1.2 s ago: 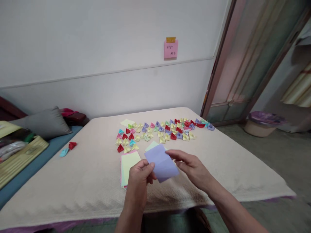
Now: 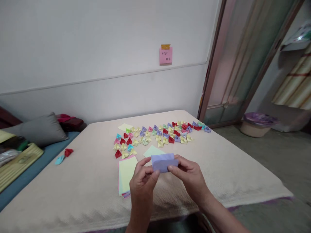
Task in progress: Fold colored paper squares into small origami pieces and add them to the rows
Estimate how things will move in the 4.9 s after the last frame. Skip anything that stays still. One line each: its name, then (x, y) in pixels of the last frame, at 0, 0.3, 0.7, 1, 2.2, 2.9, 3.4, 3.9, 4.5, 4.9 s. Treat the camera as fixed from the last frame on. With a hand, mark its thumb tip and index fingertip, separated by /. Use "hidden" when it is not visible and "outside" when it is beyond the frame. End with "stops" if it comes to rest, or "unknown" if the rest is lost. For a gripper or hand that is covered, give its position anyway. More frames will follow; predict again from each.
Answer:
lavender origami paper: (164, 162) (165, 164) (165, 166) (165, 166) (163, 167) (162, 166) (162, 166) (160, 168) (158, 167) (156, 164)
left hand: (158, 170)/(158, 174) (160, 171)/(158, 176) (160, 171)/(155, 179) (161, 169)/(151, 174) (160, 173)/(160, 181) (159, 171)/(154, 182) (152, 165)/(155, 178) (153, 168)/(151, 179) (153, 168)/(151, 167) (155, 168)/(152, 161)
right hand: (169, 166)/(173, 171) (171, 165)/(180, 173) (170, 165)/(181, 176) (170, 165)/(181, 174) (165, 173)/(166, 157) (169, 172)/(168, 163) (171, 170)/(172, 161) (172, 169)/(168, 149) (171, 173)/(163, 176) (165, 175)/(161, 176)

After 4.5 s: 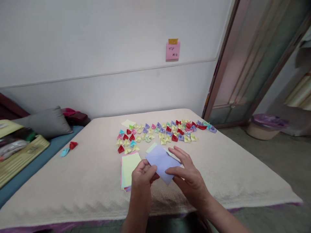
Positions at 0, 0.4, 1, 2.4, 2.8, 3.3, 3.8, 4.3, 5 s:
left hand: (157, 164)/(155, 163) (159, 165)/(156, 157) (164, 166)/(162, 159) (168, 169)/(162, 161) (167, 169)/(161, 159) (167, 168)/(160, 159) (164, 167)/(158, 162) (164, 166)/(154, 157) (166, 167)/(151, 155)
right hand: (175, 170)/(167, 172) (169, 172)/(165, 173) (171, 163)/(177, 170) (171, 164)/(176, 171) (171, 164)/(177, 171) (171, 165)/(176, 171) (165, 166)/(170, 153) (171, 160)/(172, 153) (169, 165)/(171, 158)

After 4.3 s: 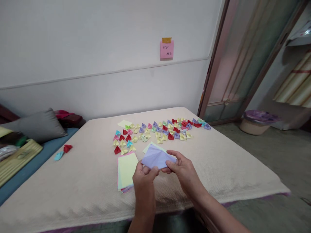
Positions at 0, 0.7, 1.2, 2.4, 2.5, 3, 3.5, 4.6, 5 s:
lavender origami paper: (158, 159) (160, 158) (159, 158) (160, 169) (164, 173) (166, 167) (161, 159) stops
left hand: (159, 165)/(149, 157) (161, 166)/(147, 155) (159, 166)/(144, 154) (154, 165)/(154, 166) (158, 167)/(158, 170) (160, 169)/(160, 168) (153, 164)/(151, 156) (163, 170)/(163, 171) (162, 170)/(162, 174)
right hand: (166, 159)/(167, 152) (164, 164)/(166, 157) (164, 160)/(165, 160) (166, 165)/(164, 157) (166, 166)/(164, 159) (167, 168)/(165, 166) (168, 168)/(162, 170) (166, 161)/(169, 166) (166, 161)/(172, 166)

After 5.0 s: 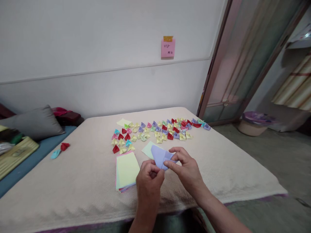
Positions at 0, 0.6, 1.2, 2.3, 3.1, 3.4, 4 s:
left hand: (162, 170)/(162, 174) (162, 169)/(159, 173) (163, 169)/(160, 175) (162, 169)/(156, 170) (160, 167)/(150, 163) stops
right hand: (166, 161)/(172, 166) (166, 161)/(174, 165) (167, 160)/(174, 165) (165, 164)/(169, 150) (165, 161)/(165, 150) (163, 164)/(164, 158) (171, 155)/(167, 150)

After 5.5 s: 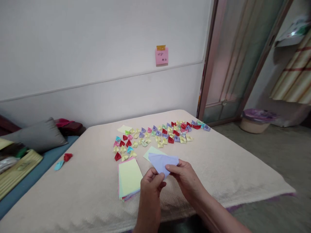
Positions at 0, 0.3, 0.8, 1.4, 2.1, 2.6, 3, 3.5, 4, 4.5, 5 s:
lavender origami paper: (163, 163) (161, 169) (160, 171) (161, 172) (162, 174) (164, 175) (163, 175) (164, 172) (162, 171) (158, 171) (161, 172)
left hand: (164, 172)/(162, 170) (161, 171)/(161, 173) (160, 172)/(158, 175) (159, 170)/(155, 169) (157, 172)/(151, 168) (156, 173)/(152, 171) (155, 173)/(156, 173) (152, 178)/(158, 179) (157, 174)/(148, 182) (158, 170)/(144, 159) (161, 171)/(147, 158)
right hand: (166, 166)/(167, 166) (165, 171)/(170, 175) (166, 170)/(165, 162) (167, 169)/(167, 167) (170, 171)/(168, 169) (169, 171)/(167, 166) (170, 172)/(169, 169) (177, 171)/(174, 173) (175, 171)/(171, 175) (169, 170)/(174, 179) (165, 168)/(170, 177)

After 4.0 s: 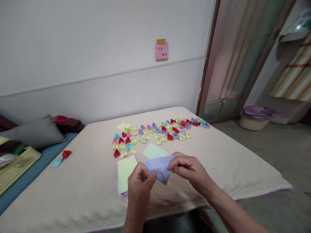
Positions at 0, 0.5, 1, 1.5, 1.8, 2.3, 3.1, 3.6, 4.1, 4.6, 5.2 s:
lavender origami paper: (160, 168) (157, 168) (160, 169) (159, 170) (157, 171) (159, 170) (162, 170) (163, 172) (166, 162) (154, 164) (154, 165)
left hand: (155, 171)/(146, 179) (157, 167)/(143, 156) (160, 168)/(145, 155) (157, 168)/(146, 157) (154, 169)/(145, 158) (157, 168)/(146, 158) (147, 162)/(140, 154) (155, 165)/(142, 153) (159, 174)/(157, 158) (151, 164)/(152, 166) (156, 168)/(154, 167)
right hand: (174, 168)/(170, 172) (168, 166)/(173, 176) (163, 165)/(168, 174) (162, 167)/(169, 172) (164, 165)/(169, 172) (163, 168)/(167, 172) (165, 166)/(170, 171) (164, 169)/(169, 173) (170, 160)/(174, 164) (169, 158)/(168, 161) (163, 169)/(164, 167)

